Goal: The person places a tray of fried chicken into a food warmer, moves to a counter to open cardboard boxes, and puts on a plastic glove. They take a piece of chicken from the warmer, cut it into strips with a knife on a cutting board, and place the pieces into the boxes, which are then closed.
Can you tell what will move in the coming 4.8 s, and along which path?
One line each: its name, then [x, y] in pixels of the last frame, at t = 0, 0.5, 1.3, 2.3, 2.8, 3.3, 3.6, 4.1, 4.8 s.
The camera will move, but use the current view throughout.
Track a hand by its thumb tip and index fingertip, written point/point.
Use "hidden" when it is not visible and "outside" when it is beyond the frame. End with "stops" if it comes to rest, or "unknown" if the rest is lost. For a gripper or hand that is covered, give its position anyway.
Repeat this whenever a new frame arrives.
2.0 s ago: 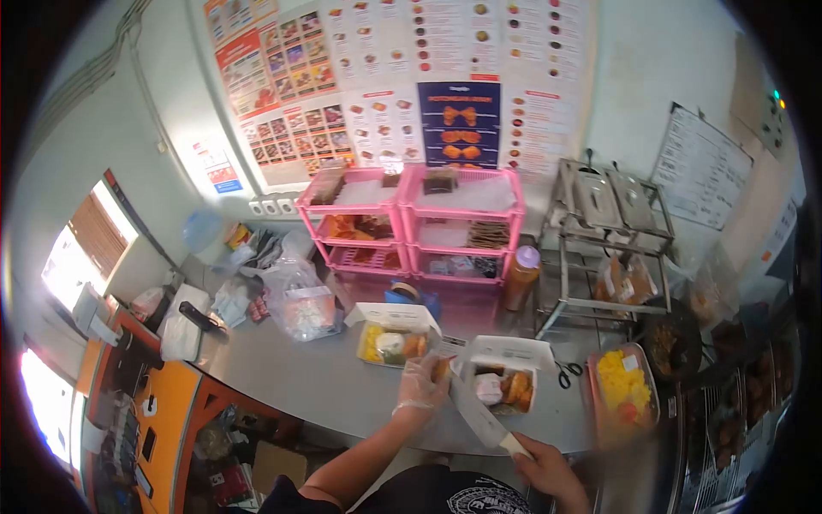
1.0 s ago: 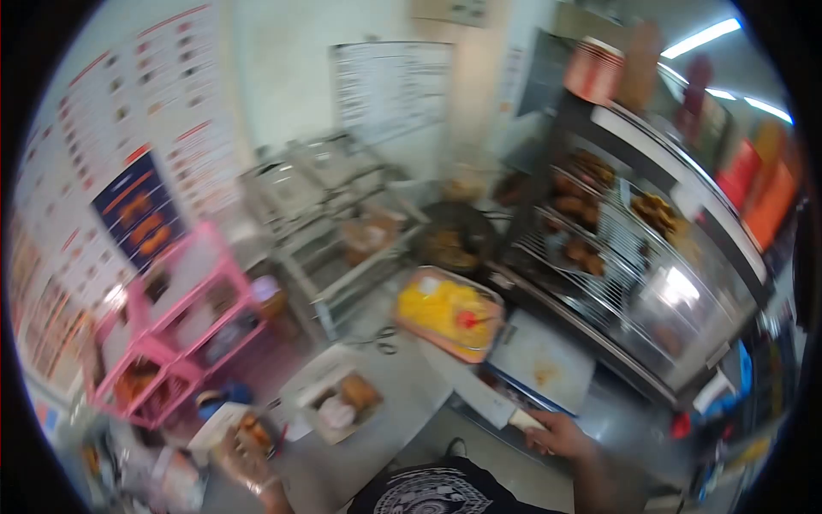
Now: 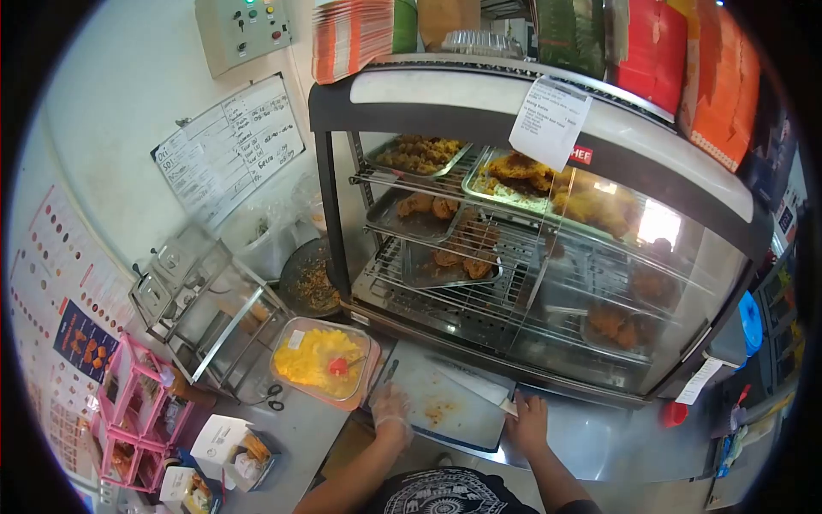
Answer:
sliding glass door of food warmer: [610, 285] [610, 285] [610, 285] [610, 285] [610, 285] [610, 285] [610, 285] [607, 297] [422, 234]
left hand: [397, 389]/[391, 382] [414, 388]/[394, 372] [416, 385]/[391, 359] [408, 379]/[413, 367] [399, 369]/[403, 353] [415, 395]/[418, 382] [379, 427]/[376, 427] [373, 444]/[372, 448] [320, 504]/[322, 504]
right hand: [502, 419]/[512, 395] [425, 404]/[428, 395] [407, 381]/[413, 378] [514, 420]/[525, 405] [524, 426]/[531, 413] [519, 426]/[525, 409] [524, 425]/[532, 414] [505, 312]/[536, 273] [327, 263]/[337, 230]

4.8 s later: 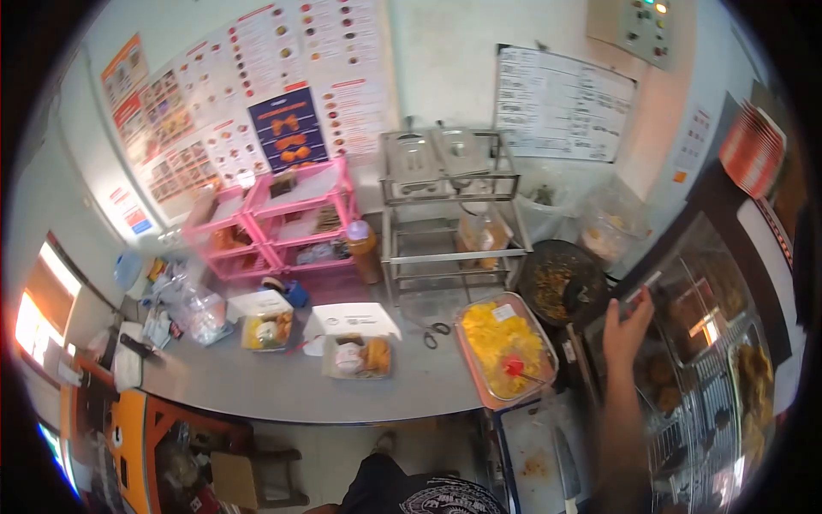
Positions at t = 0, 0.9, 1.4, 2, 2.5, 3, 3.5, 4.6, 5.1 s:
orange Mang Katsu takeaway box: [266, 326] [266, 326] [266, 326] [263, 327] [227, 368] stops
sliced fried chicken pieces: [283, 326] [283, 326] [283, 326] [280, 327] [242, 366] stops
sliding glass door of food warmer: [674, 347] [369, 387] stops
white paper order slip: [313, 339] [313, 339] [313, 339] [313, 339] [313, 339] [274, 326] stops
red pen: [308, 343] [308, 343] [308, 343] [308, 343] [308, 343] [270, 338] [263, 346] stops
left hand: [377, 445]/[374, 443] [326, 392]/[329, 395] [262, 426]/[266, 428] [249, 336]/[251, 339] [211, 371]/[216, 370] [206, 378]/[210, 374] [198, 395]/[202, 398] [222, 447]/[231, 453] [164, 347]/[175, 348]
right hand: [617, 304]/[645, 288] [446, 502]/[446, 499] [430, 459]/[432, 457] [286, 341]/[295, 335] [263, 376]/[273, 376] [259, 352]/[263, 335] [284, 410]/[295, 405] [336, 456]/[347, 455] [239, 358]/[246, 358]

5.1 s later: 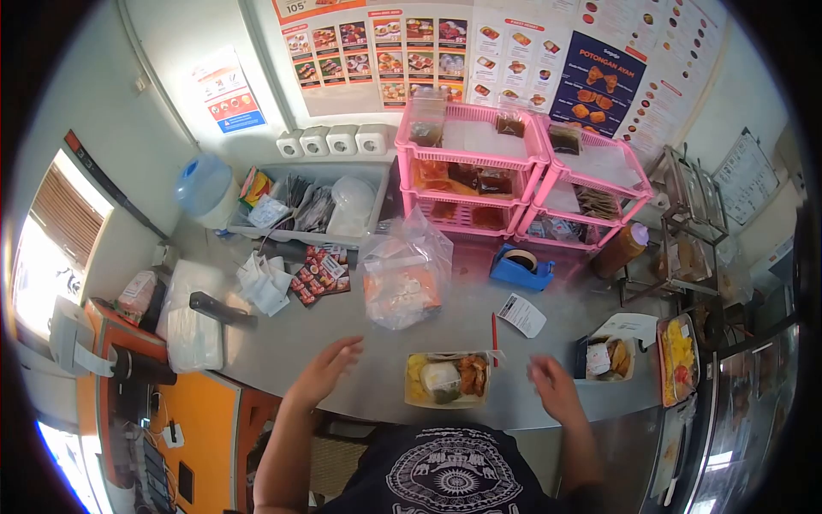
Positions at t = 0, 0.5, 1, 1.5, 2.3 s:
left hand: [350, 354]/[364, 349] [409, 375]/[404, 376] [412, 372]/[406, 377] [414, 384]/[410, 370] [431, 411]/[449, 375]
right hand: [533, 376]/[530, 372] [481, 376]/[492, 372] [484, 373]/[489, 368] [480, 376]/[476, 373] [461, 415]/[457, 372]

